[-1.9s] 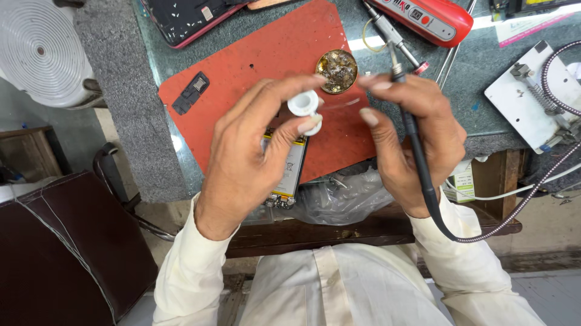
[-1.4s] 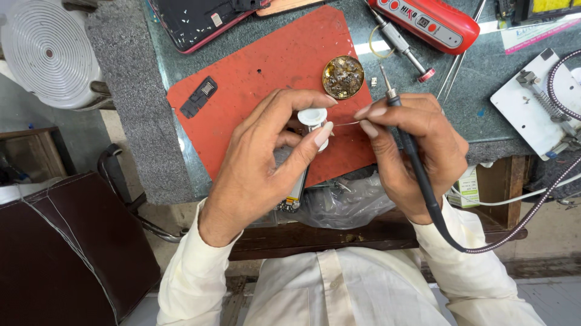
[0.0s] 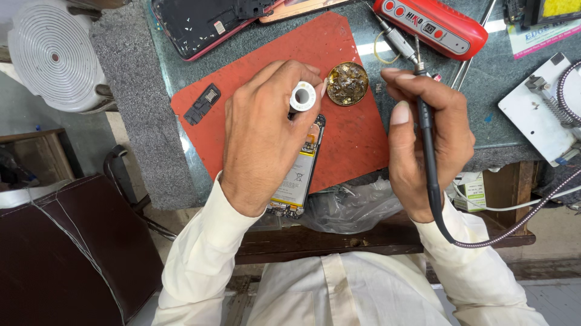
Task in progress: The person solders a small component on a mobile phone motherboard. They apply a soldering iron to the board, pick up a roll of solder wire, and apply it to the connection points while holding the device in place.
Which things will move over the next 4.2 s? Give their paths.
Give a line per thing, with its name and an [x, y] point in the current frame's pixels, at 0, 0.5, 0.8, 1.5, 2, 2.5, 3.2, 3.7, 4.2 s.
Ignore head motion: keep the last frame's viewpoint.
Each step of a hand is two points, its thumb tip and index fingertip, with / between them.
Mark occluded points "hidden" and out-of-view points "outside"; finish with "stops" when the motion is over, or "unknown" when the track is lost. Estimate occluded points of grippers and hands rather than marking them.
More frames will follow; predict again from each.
white solder wire spool: [302, 98] [309, 94] [307, 92] [296, 95] [252, 136] [255, 139] [259, 137] stops
black soldering iron: [428, 136] [421, 138] [418, 135] [419, 139] [404, 167] [392, 186] [383, 178] stops
left hand: [322, 86]/[312, 84] [324, 86]/[314, 87] [326, 82]/[314, 87] [321, 86]/[312, 83] [282, 129]/[276, 120] [282, 135]/[276, 125] stops
right hand: [402, 104]/[408, 82] [397, 103]/[402, 77] [393, 104]/[398, 78] [391, 106]/[399, 80] [369, 130]/[386, 118] [346, 147]/[354, 145] [328, 144]/[333, 136] stops

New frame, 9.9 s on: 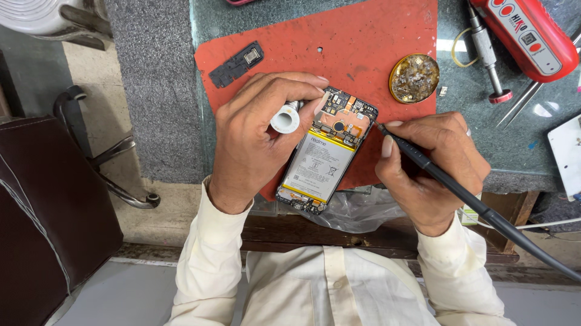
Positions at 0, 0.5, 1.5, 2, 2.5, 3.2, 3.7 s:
white solder wire spool: [286, 118] [286, 118] [285, 118] [285, 118] [285, 117] [271, 102] [267, 99]
black soldering iron: [450, 184] [452, 183] [450, 182] [451, 183] [453, 184] [469, 180] [476, 188]
left hand: [320, 104]/[314, 93] [320, 104]/[314, 93] [319, 103]/[312, 93] [318, 104]/[313, 93] [316, 102]/[311, 92] [317, 93]/[289, 58] [321, 95]/[269, 42]
right hand: [388, 139]/[402, 131] [390, 135]/[404, 130] [390, 134]/[403, 130] [391, 133]/[403, 129] [408, 136]/[415, 128] [443, 145]/[450, 136] [448, 146]/[454, 136]

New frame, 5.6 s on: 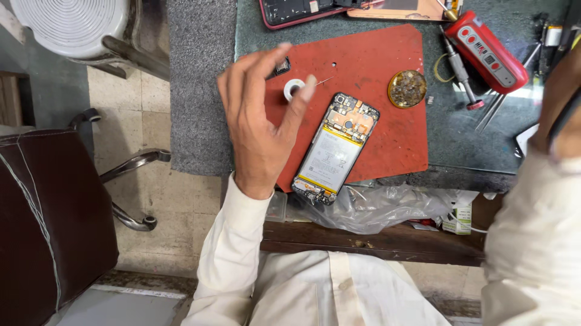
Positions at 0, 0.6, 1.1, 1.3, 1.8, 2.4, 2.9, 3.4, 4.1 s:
white solder wire spool: [294, 91] [266, 52] [261, 37] [279, 39] [285, 36] [286, 33] [286, 37] [289, 29] [289, 29]
black soldering iron: hidden [504, 129] [516, 127] [517, 134] [515, 137] [517, 133] [515, 135] [519, 132] [518, 129]
left hand: [312, 89]/[286, 57] [264, 66]/[262, 45] [254, 45]/[254, 22] [269, 47]/[277, 21] [274, 46]/[284, 17] [276, 40]/[280, 9] [274, 47]/[280, 19] [251, 84]/[224, 43] [247, 134]/[224, 95]

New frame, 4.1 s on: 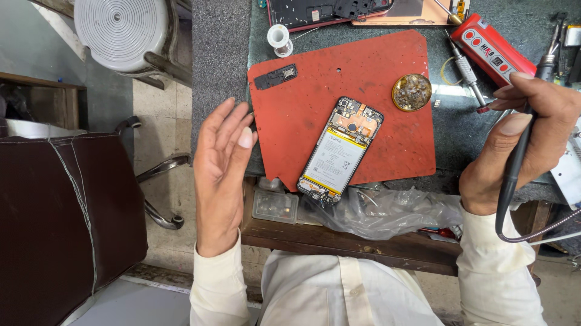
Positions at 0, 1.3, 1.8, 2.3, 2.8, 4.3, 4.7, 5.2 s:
black soldering iron: [525, 133] [512, 131] [521, 135] [484, 163] [476, 165] [455, 170] stops
opened mobile phone: [340, 151] [340, 151] [341, 147] [338, 147] [330, 134] [334, 132] stops
left hand: [249, 135]/[232, 101] [357, 181]/[321, 126] [345, 178]/[324, 117] [343, 174]/[317, 115] [333, 164]/[322, 92] [345, 160]/[326, 103] stops
right hand: [516, 123]/[519, 88] [491, 125]/[524, 95] [492, 111]/[498, 94] [439, 127]/[436, 119] [426, 136]/[437, 130] [405, 141]/[408, 126] stops

